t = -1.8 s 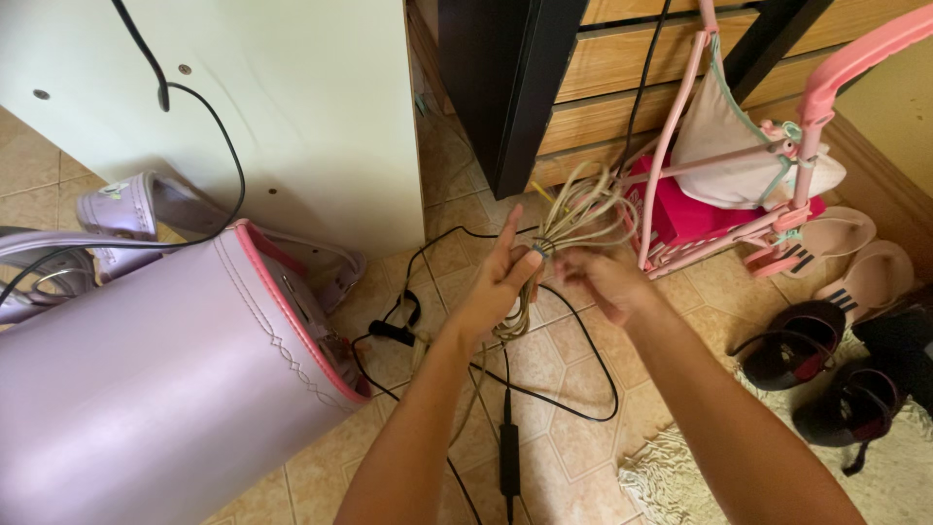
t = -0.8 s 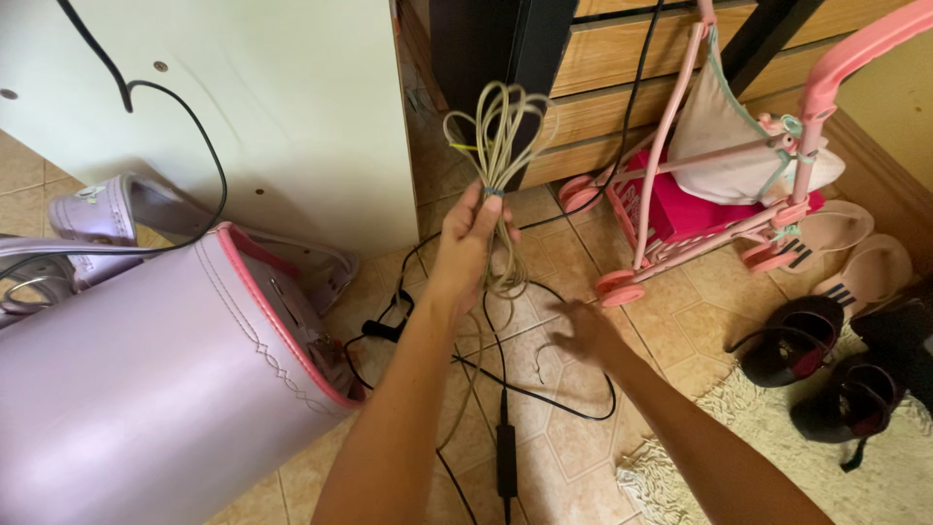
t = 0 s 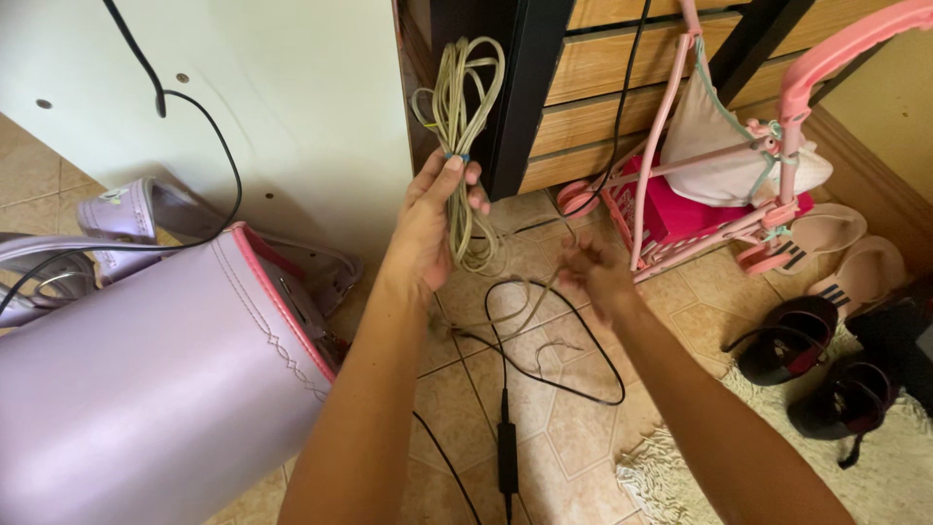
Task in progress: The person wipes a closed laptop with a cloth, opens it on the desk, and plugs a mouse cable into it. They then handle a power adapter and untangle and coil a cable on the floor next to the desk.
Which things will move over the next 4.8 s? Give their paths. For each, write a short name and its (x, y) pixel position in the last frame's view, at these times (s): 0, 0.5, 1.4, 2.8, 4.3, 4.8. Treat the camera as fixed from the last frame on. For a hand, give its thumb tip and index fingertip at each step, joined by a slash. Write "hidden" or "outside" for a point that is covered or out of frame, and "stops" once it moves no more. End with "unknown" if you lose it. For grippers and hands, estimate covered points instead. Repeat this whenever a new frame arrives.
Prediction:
coiled beige cable: (458, 160) (461, 183) (450, 200) (498, 194) (454, 196) (444, 208)
left hand: (459, 155)/(467, 149) (458, 178)/(471, 163) (450, 197)/(456, 185) (480, 184)/(508, 161) (453, 184)/(474, 170) (449, 197)/(457, 184)
right hand: (571, 251)/(568, 246) (540, 280)/(526, 275) (542, 267)/(529, 261) (477, 238)/(470, 238) (492, 327)/(471, 319) (468, 327)/(459, 318)

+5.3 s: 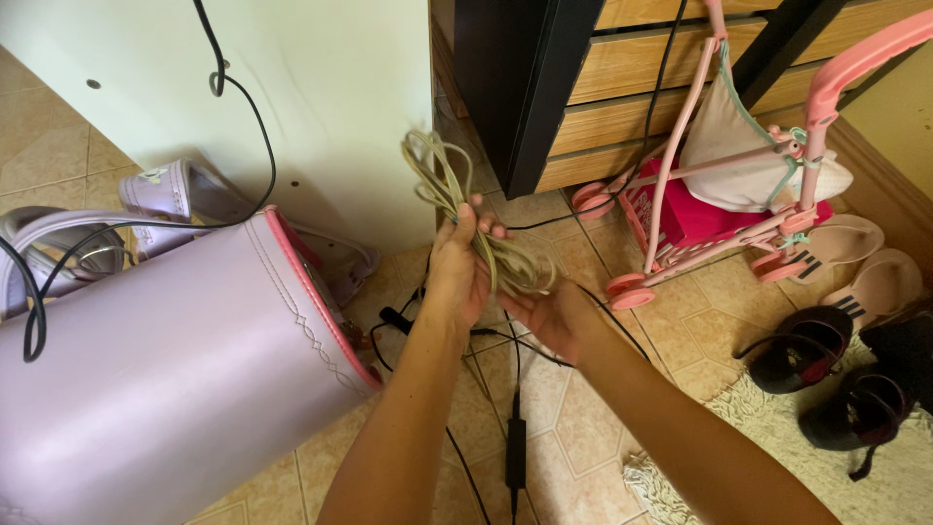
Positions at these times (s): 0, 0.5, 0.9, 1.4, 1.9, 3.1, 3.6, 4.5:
coiled beige cable: (466, 219) (495, 254) (473, 225) (492, 245) (500, 251) (475, 229) (488, 215) (513, 254)
left hand: (462, 203)/(483, 202) (499, 238)/(515, 248) (468, 208)/(490, 206) (492, 232)/(509, 235) (504, 246)/(516, 248) (493, 227)/(496, 222) (500, 212)/(495, 196) (535, 266)/(524, 249)
right hand: (532, 266)/(512, 261) (534, 280)/(528, 302) (508, 340)/(521, 382) (548, 256)/(527, 230) (524, 255)/(530, 202) (547, 199)/(537, 213) (507, 230)/(504, 197) (564, 174)/(552, 163)

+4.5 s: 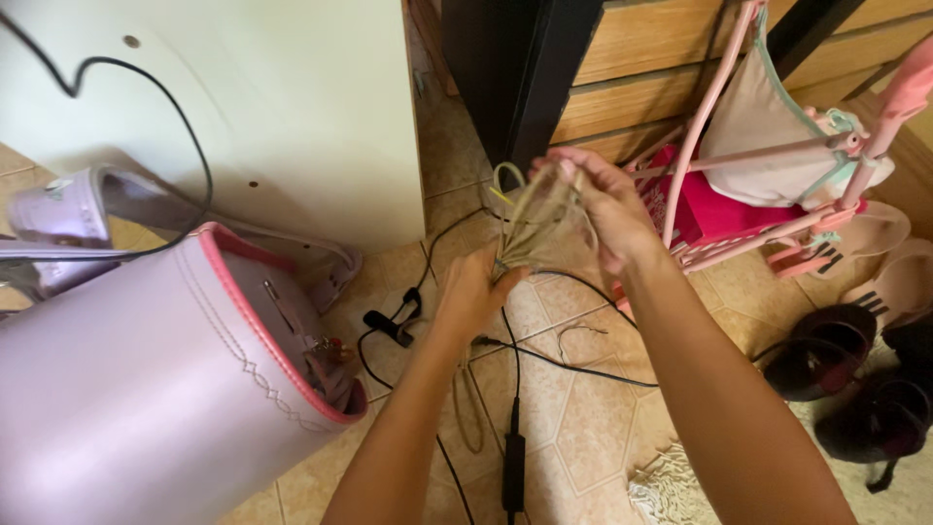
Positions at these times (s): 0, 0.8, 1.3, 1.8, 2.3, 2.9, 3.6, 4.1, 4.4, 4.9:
coiled beige cable: (507, 260) (455, 221) (510, 262) (459, 215) (462, 215) (461, 220) (492, 222) (535, 225) (547, 222) (527, 213)
black power adapter cable: (478, 210) (478, 210) (511, 160) (497, 221) (520, 222) (520, 227) (559, 231) (582, 237) (570, 237) (562, 229)
left hand: (532, 273)/(520, 253) (494, 203)/(497, 206) (503, 275)/(496, 266) (493, 197)/(499, 201) (493, 191)/(504, 195) (491, 200)/(488, 219) (521, 222)/(523, 220) (548, 258)/(540, 251) (546, 249)/(542, 253) (529, 239)/(522, 244)
right hand: (565, 172)/(552, 158) (550, 217)/(541, 219) (554, 135)/(534, 139) (526, 250)/(522, 217) (517, 251)/(509, 232) (518, 261)/(505, 252) (532, 212)/(507, 174) (534, 180)/(536, 175) (561, 163)/(557, 162) (582, 345)/(574, 329)

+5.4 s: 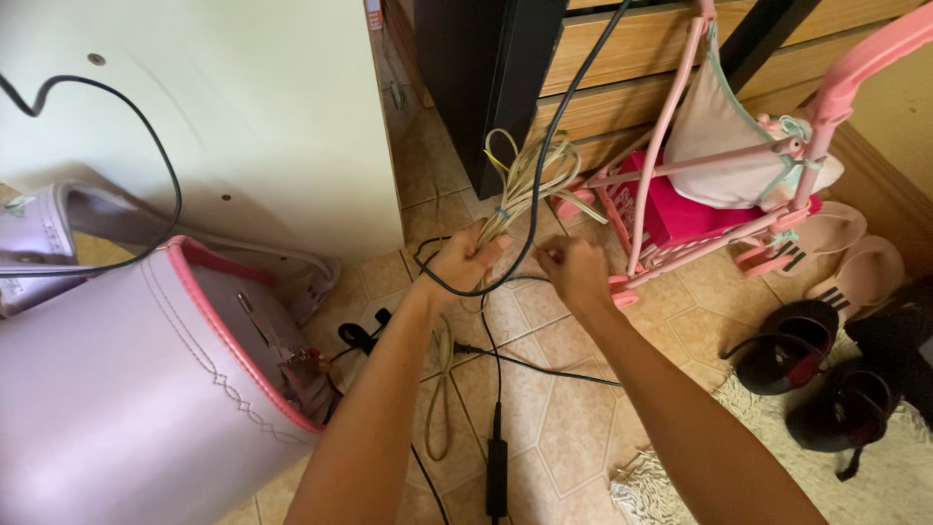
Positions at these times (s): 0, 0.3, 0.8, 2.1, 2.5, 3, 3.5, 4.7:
coiled beige cable: (501, 216) (499, 214) (489, 208) (499, 211) (490, 206) (497, 203) (496, 202) (488, 198)
thin dark twist tie: (542, 251) (516, 233) (502, 222) (489, 222) (483, 218) (496, 216) (505, 214) (487, 211)
black power adapter cable: (532, 233) (531, 233) (527, 231) (568, 238) (568, 239) (565, 237) (551, 240) (549, 229)
left hand: (507, 240)/(500, 249) (506, 239)/(502, 246) (502, 229)/(497, 227) (491, 235)/(492, 212) (487, 231)/(484, 210) (492, 230)/(488, 203) (495, 222)/(492, 212) (484, 212)/(487, 196)
right hand: (541, 253)/(547, 256) (511, 222)/(514, 216) (522, 239)/(508, 218) (495, 226)/(497, 216) (491, 214)/(504, 215) (511, 212)/(513, 225) (508, 224)/(522, 208) (503, 214)/(503, 205)

